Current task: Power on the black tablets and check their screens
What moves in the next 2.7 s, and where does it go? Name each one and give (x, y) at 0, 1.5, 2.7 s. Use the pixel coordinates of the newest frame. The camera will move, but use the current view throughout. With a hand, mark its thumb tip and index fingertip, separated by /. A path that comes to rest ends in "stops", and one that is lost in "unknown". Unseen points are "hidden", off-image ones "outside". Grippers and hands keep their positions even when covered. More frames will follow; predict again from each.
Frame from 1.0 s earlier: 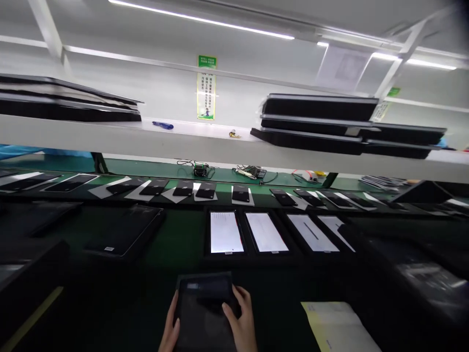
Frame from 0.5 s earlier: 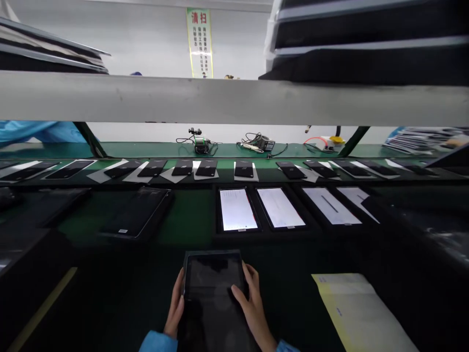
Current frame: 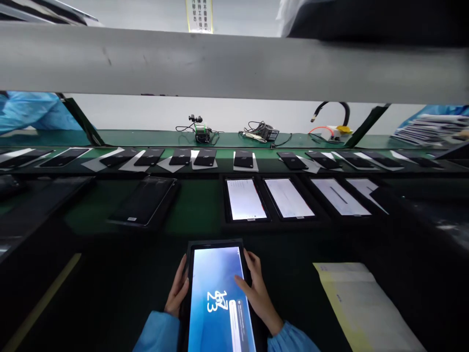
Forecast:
black tablet: (218, 301) (218, 314) (219, 313)
left hand: (186, 276)/(180, 256) (191, 303)/(188, 256) (200, 298)/(186, 257)
right hand: (238, 274)/(244, 249) (232, 318)/(231, 285) (245, 293)/(251, 267)

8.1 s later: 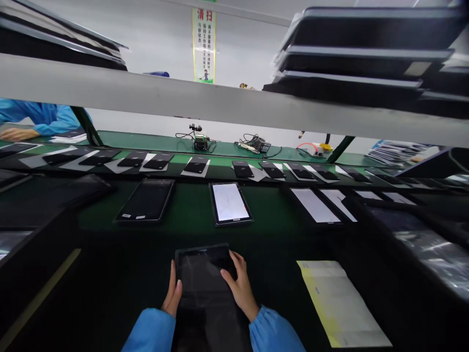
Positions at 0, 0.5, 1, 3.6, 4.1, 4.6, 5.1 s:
black tablet: (208, 301) (208, 306) (208, 309) (211, 312) stops
right hand: (225, 268)/(228, 250) (227, 269)/(230, 253) (227, 269)/(230, 253) (233, 264)/(232, 253) (233, 264)/(232, 254) (234, 264)/(232, 255) (230, 258)/(230, 245)

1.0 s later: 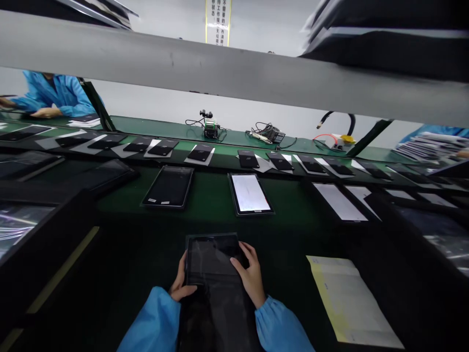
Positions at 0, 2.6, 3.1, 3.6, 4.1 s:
left hand: (191, 284)/(186, 249) (191, 279)/(190, 248) (190, 295)/(190, 251) (192, 295)/(189, 250) (199, 288)/(187, 251)
right hand: (235, 257)/(238, 242) (241, 253)/(240, 242) (241, 253)/(240, 243) (242, 253)/(239, 244) (238, 247)/(238, 235)

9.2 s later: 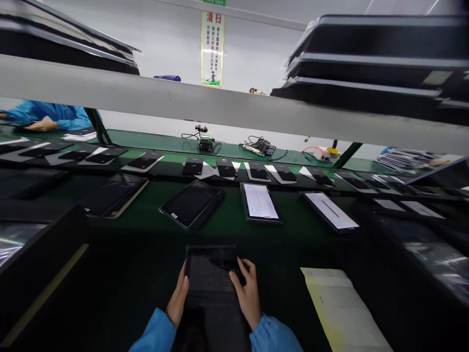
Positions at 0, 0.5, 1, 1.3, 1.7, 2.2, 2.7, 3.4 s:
black tablet: (213, 301) (213, 303) (214, 308) (213, 308) (214, 311) stops
right hand: (234, 272)/(236, 258) (235, 271)/(237, 257) (236, 270)/(238, 258) (216, 282)/(240, 256) (253, 278)/(260, 263) (225, 279)/(240, 256) (239, 273)/(244, 262) (240, 273)/(243, 264)

